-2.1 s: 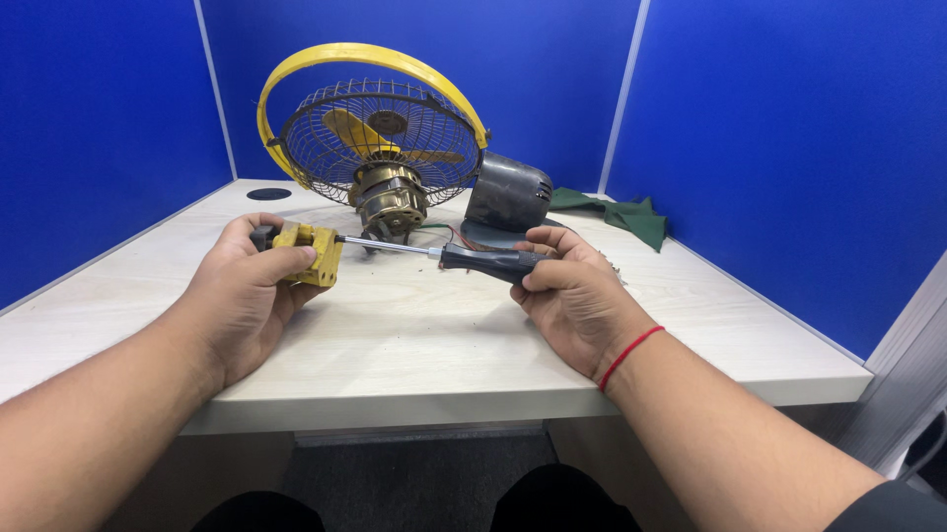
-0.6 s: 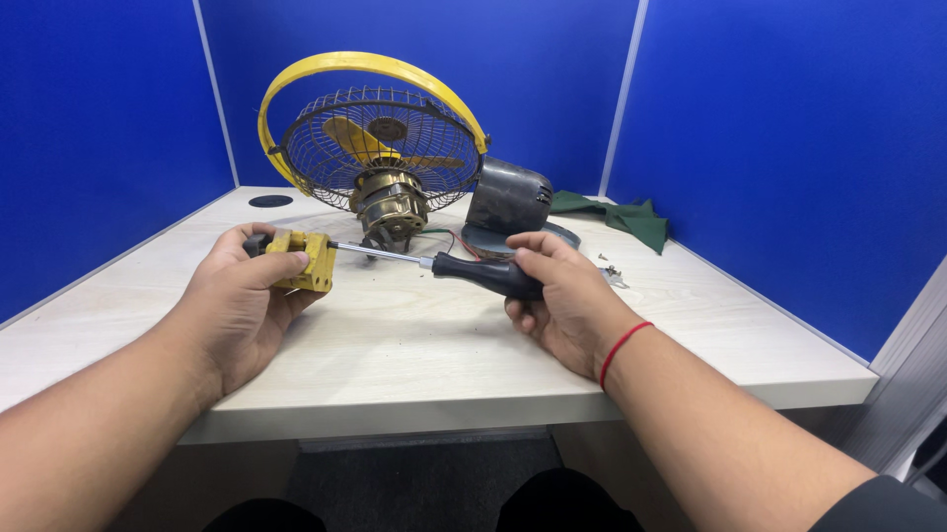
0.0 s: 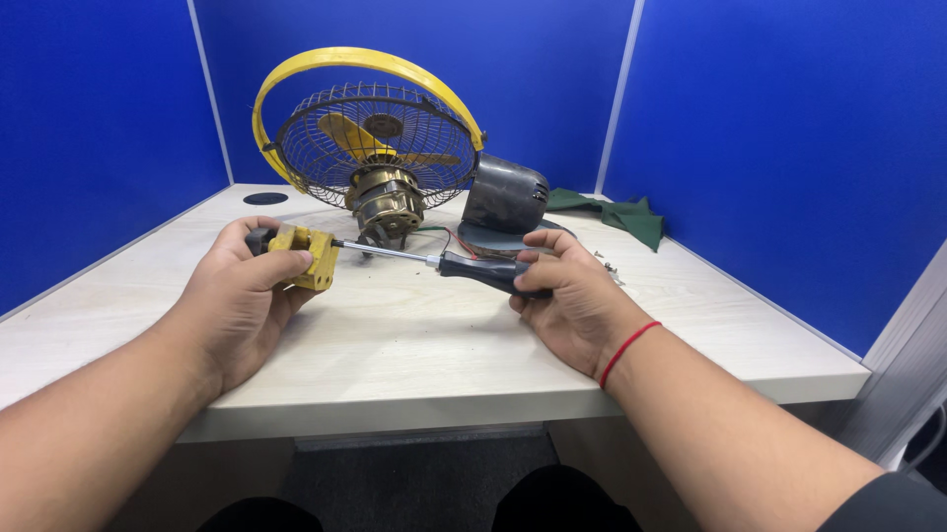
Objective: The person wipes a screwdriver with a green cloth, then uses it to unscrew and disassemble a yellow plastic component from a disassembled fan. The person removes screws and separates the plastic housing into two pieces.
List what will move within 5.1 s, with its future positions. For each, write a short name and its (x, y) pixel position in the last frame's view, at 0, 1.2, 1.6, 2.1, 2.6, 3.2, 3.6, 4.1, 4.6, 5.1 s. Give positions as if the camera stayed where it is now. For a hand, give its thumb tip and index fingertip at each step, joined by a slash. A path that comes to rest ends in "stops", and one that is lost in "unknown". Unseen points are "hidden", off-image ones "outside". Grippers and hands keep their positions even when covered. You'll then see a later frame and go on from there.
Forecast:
yellow plastic gearbox housing with black knob: (302, 256) (328, 174) (285, 142) (311, 259) (319, 259) (328, 258) (348, 271) (363, 277) (314, 263) (299, 246)
black-handled screwdriver: (451, 265) (480, 274) (457, 254) (450, 261) (464, 262) (464, 309) (392, 388) (432, 345) (430, 320) (454, 264)
left hand: (305, 257)/(286, 226) (340, 238)/(301, 72) (305, 190)/(247, 75) (305, 248)/(285, 228) (321, 253)/(289, 222) (336, 256)/(319, 227) (369, 284)/(334, 251) (379, 296)/(343, 256) (319, 249)/(306, 237) (267, 240)/(302, 229)
right hand: (525, 265)/(526, 241) (513, 314)/(487, 270) (503, 305)/(485, 275) (529, 232)/(512, 261) (534, 237)/(515, 256) (510, 267)/(515, 254) (427, 338)/(414, 307) (420, 338)/(427, 316) (436, 382)/(427, 346) (506, 295)/(503, 267)

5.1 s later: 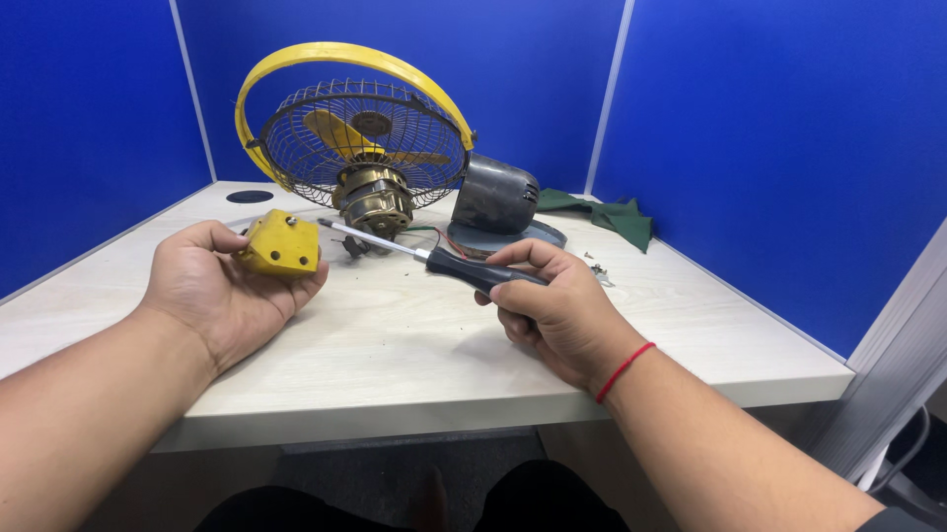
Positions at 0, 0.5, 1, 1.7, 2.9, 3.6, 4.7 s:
yellow plastic gearbox housing with black knob: (281, 244) (291, 248) (306, 254) (298, 255) stops
black-handled screwdriver: (441, 262) (422, 281) (424, 286) (434, 268) (426, 268) (429, 272) (433, 270)
left hand: (247, 237)/(284, 226) (251, 240)/(298, 230) (278, 247)/(313, 230) (292, 249)/(267, 202) (290, 251)/(268, 215) (292, 253)/(272, 220) (288, 265)/(271, 218)
right hand: (494, 292)/(490, 264) (476, 307)/(476, 280) (479, 309)/(476, 280) (483, 270)/(488, 248) (491, 265)/(494, 241) (495, 286)/(500, 239) (505, 260)/(495, 259)

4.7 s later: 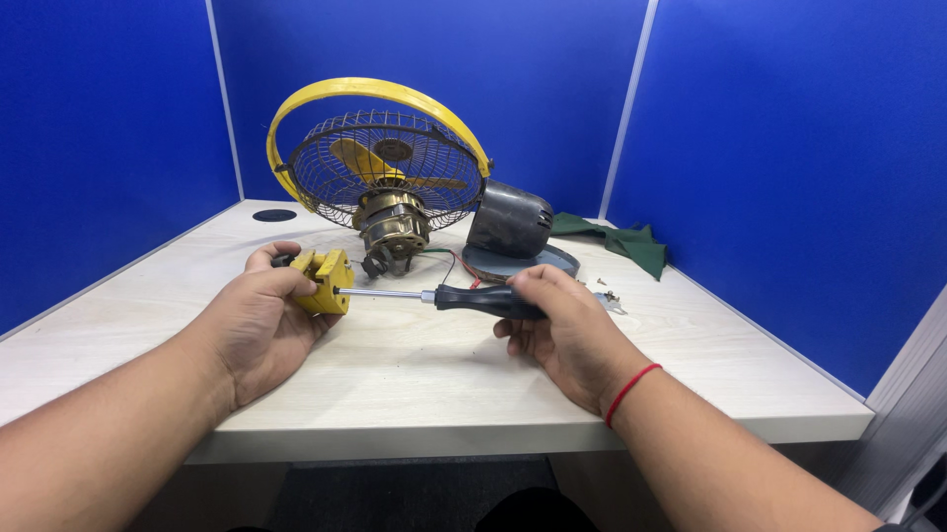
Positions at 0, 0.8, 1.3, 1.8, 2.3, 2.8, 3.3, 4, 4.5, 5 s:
right hand: (520, 289)/(510, 287) (525, 263)/(510, 287) (534, 267)/(511, 276) (533, 266)/(513, 284) (524, 313)/(527, 268) (548, 255)/(524, 275) (537, 267)/(517, 282) (519, 304)/(526, 264) (549, 250)/(521, 277) (559, 254)/(520, 274)

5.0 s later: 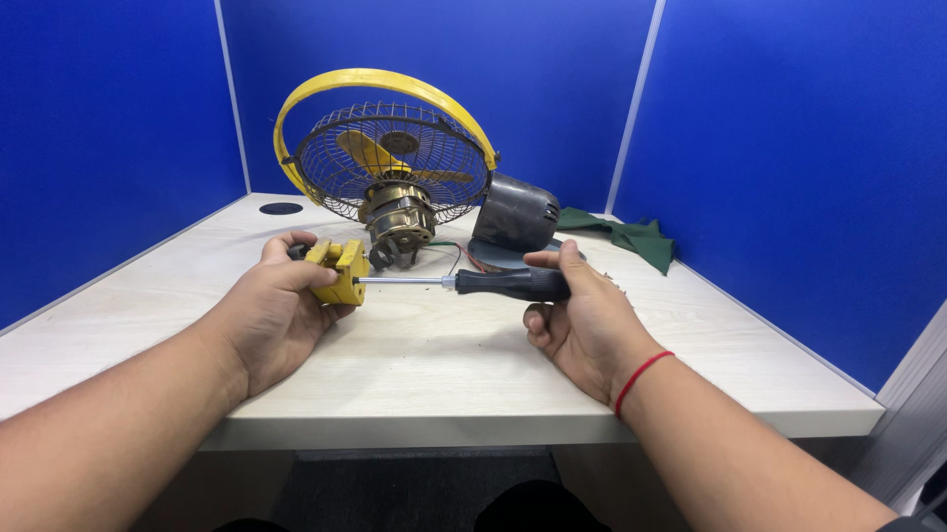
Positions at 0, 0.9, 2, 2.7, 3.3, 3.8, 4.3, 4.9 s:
black-handled screwdriver: (468, 281) (467, 288) (451, 284) (471, 289) (470, 289) (471, 268) (478, 277) (486, 288)
left hand: (327, 270)/(318, 236) (338, 277)/(311, 235) (319, 273)/(294, 233) (340, 280)/(320, 236) (343, 281)/(319, 237) (341, 277)/(320, 238) (348, 280)/(330, 240) (354, 286)/(339, 242)
right hand: (568, 245)/(528, 265) (553, 251)/(520, 271) (520, 299)/(516, 276) (530, 303)/(535, 260) (539, 289)/(542, 261) (548, 244)/(535, 257) (554, 260)/(544, 286) (579, 256)/(558, 275)

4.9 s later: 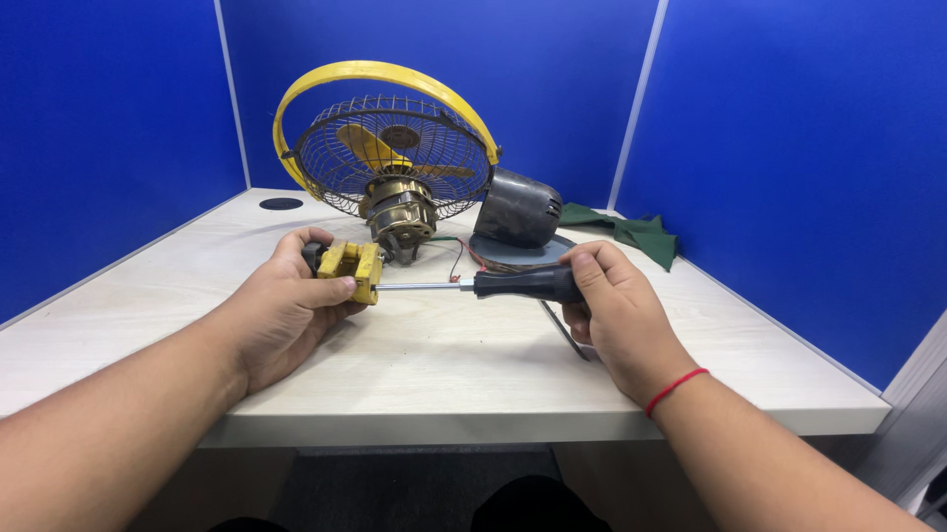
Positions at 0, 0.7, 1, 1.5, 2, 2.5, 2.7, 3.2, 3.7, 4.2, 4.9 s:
yellow plastic gearbox housing with black knob: (349, 270) (315, 257) (336, 261) (349, 267) stops
black-handled screwdriver: (487, 284) (453, 259) (472, 250) (490, 275) (491, 281) (495, 280) (493, 282) (491, 285) (491, 274) (492, 281) (493, 288)
black power cord stub: (559, 325) (481, 324) (498, 325) stops
left hand: (353, 280)/(337, 236) (318, 261)/(290, 228) (340, 269)/(315, 230) (356, 273)/(332, 234) stops
right hand: (581, 251)/(560, 271) (534, 226)/(515, 236) (557, 215)/(539, 218) (584, 231)/(555, 259) (570, 276)/(551, 263) (567, 273)/(562, 253) (565, 275)/(554, 262) (564, 294)/(562, 251) (589, 236)/(559, 265) (585, 266)/(551, 270) (582, 246)/(548, 268)

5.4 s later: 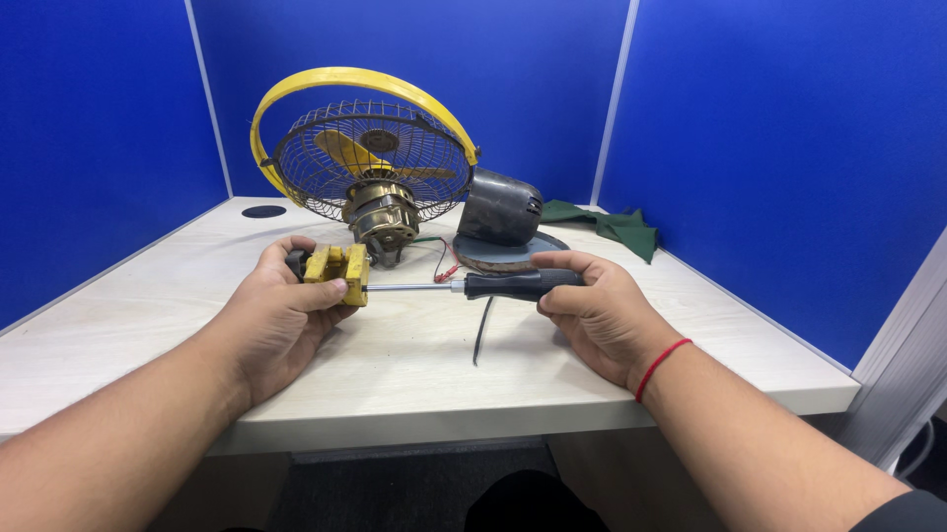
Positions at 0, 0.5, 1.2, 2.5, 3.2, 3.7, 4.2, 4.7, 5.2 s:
right hand: (539, 301)/(526, 261) (535, 304)/(534, 261) (539, 308)/(525, 269) (551, 253)/(537, 265) (542, 300)/(533, 261) (541, 287)/(541, 257) (551, 250)/(535, 263) (542, 304)/(531, 262) (546, 274)/(541, 255)

